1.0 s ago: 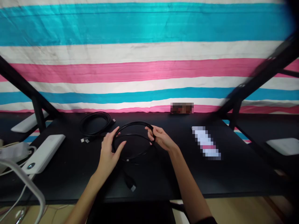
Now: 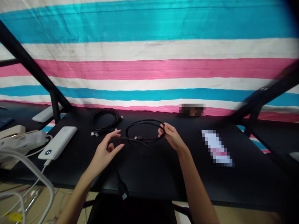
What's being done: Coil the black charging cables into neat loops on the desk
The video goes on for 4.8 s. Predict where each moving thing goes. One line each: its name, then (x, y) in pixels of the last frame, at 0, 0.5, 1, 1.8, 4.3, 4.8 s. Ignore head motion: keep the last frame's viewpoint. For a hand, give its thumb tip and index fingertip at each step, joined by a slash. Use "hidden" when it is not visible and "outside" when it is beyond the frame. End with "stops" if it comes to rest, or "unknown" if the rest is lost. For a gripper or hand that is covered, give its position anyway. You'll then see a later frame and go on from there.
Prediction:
black charging cable: (142, 136) (136, 138) (137, 131) (140, 128) (136, 135) (136, 154)
left hand: (123, 145)/(121, 132) (122, 139)/(123, 136) (115, 139)/(117, 143) (111, 138)/(106, 138) (54, 134)/(56, 151) (114, 149)/(116, 150)
right hand: (163, 125)/(161, 129) (156, 126)/(156, 134) (167, 120)/(163, 123) (185, 116)/(183, 126) (256, 174)/(241, 172) (173, 162)/(160, 163)

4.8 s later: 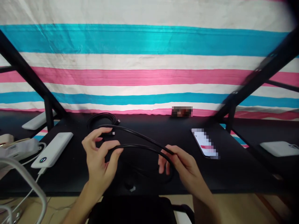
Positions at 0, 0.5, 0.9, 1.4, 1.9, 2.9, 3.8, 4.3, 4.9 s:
black charging cable: (138, 148) (142, 152) (140, 155) (130, 143) (134, 137) (130, 140) (135, 138) (144, 146) (132, 144)
left hand: (119, 146)/(120, 146) (115, 147)/(106, 149) (107, 149)/(115, 142) (89, 149)/(87, 152) (103, 147)/(104, 144) (99, 133)/(102, 141) (105, 136)/(113, 137) (86, 143)/(102, 133) (110, 139)/(101, 158)
right hand: (169, 152)/(159, 154) (171, 156)/(159, 160) (143, 165)/(145, 165) (146, 151)/(145, 156) (154, 140)/(154, 148) (152, 140)/(143, 141) (147, 138)/(143, 141) (154, 144)/(154, 138) (147, 141)/(145, 137)

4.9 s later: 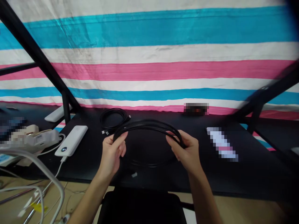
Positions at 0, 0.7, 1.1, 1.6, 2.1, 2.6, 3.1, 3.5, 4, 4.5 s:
black charging cable: (149, 141) (158, 133) (152, 123) (154, 120) stops
black charging cable: (114, 118) (114, 118) (114, 118) (114, 118) (114, 118) (114, 116) (114, 118) (113, 117) (98, 111) (117, 128)
left hand: (128, 134)/(120, 152) (146, 136)/(144, 138) (147, 126)/(143, 127) (148, 126)/(140, 121) (123, 124)/(119, 122) (121, 121)/(119, 121) (122, 124)/(120, 124) (120, 119)/(119, 120) (94, 106)/(97, 107) (105, 133)/(113, 135)
right hand: (165, 138)/(162, 134) (171, 132)/(173, 134) (161, 128)/(161, 127) (163, 124)/(167, 120) (170, 123)/(171, 119) (172, 123)/(170, 120) (171, 125)/(168, 122) (171, 125)/(169, 123) (171, 124)/(168, 122) (164, 132)/(148, 133)

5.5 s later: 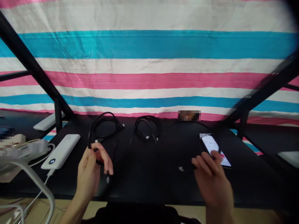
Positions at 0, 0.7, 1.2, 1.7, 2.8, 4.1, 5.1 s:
black charging cable: (135, 142) (140, 146) (155, 148) (153, 150) (156, 168) (170, 149) (157, 167)
left hand: (91, 149)/(102, 149) (68, 146)/(78, 143) (130, 177)/(133, 181) (144, 180)/(142, 178) (136, 166)/(137, 166) (143, 151)/(143, 156) (142, 152)/(141, 162)

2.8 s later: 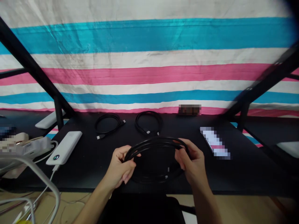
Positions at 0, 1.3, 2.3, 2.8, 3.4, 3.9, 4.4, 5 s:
black charging cable: (157, 159) (171, 141) (158, 159) (162, 163) (139, 166) (127, 169) (133, 146) (126, 141)
left hand: (138, 158)/(139, 159) (144, 144)/(144, 150) (143, 145)/(143, 155) (141, 155)/(141, 159) (127, 166)/(129, 156) (109, 154)/(103, 173) (103, 139)/(110, 154) (98, 136)/(103, 151)
right hand: (174, 148)/(171, 142) (202, 140)/(197, 153) (181, 144)/(171, 138) (193, 148)/(178, 154) (154, 151)/(153, 151) (138, 157)/(136, 156) (143, 143)/(150, 158) (134, 143)/(133, 150)

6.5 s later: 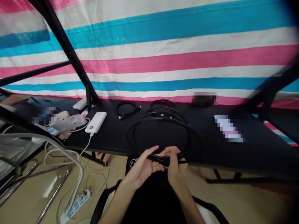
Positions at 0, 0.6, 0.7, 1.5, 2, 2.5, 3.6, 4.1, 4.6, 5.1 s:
black charging cable: (163, 139) (161, 144) (165, 148) (166, 131) (166, 100) (164, 105) stops
black charging cable: (127, 109) (127, 109) (127, 109) (127, 109) (127, 109) (127, 109) (131, 134) (150, 142) (152, 151) (156, 147)
left hand: (154, 146)/(159, 145) (144, 144)/(145, 143) (146, 144)/(147, 144) (155, 133)/(156, 134) (162, 103)/(162, 106) (159, 112)/(158, 112) (146, 135)/(144, 139) (147, 131)/(145, 129) (142, 137)/(142, 135) (144, 131)/(144, 128)
right hand: (172, 147)/(162, 153) (174, 149)/(175, 143) (181, 146)/(180, 140) (179, 124)/(176, 127) (174, 103)/(173, 101) (173, 105)/(176, 106) (178, 116)/(174, 117) (167, 144)/(166, 141) (169, 146)/(166, 142) (171, 138)/(166, 142)

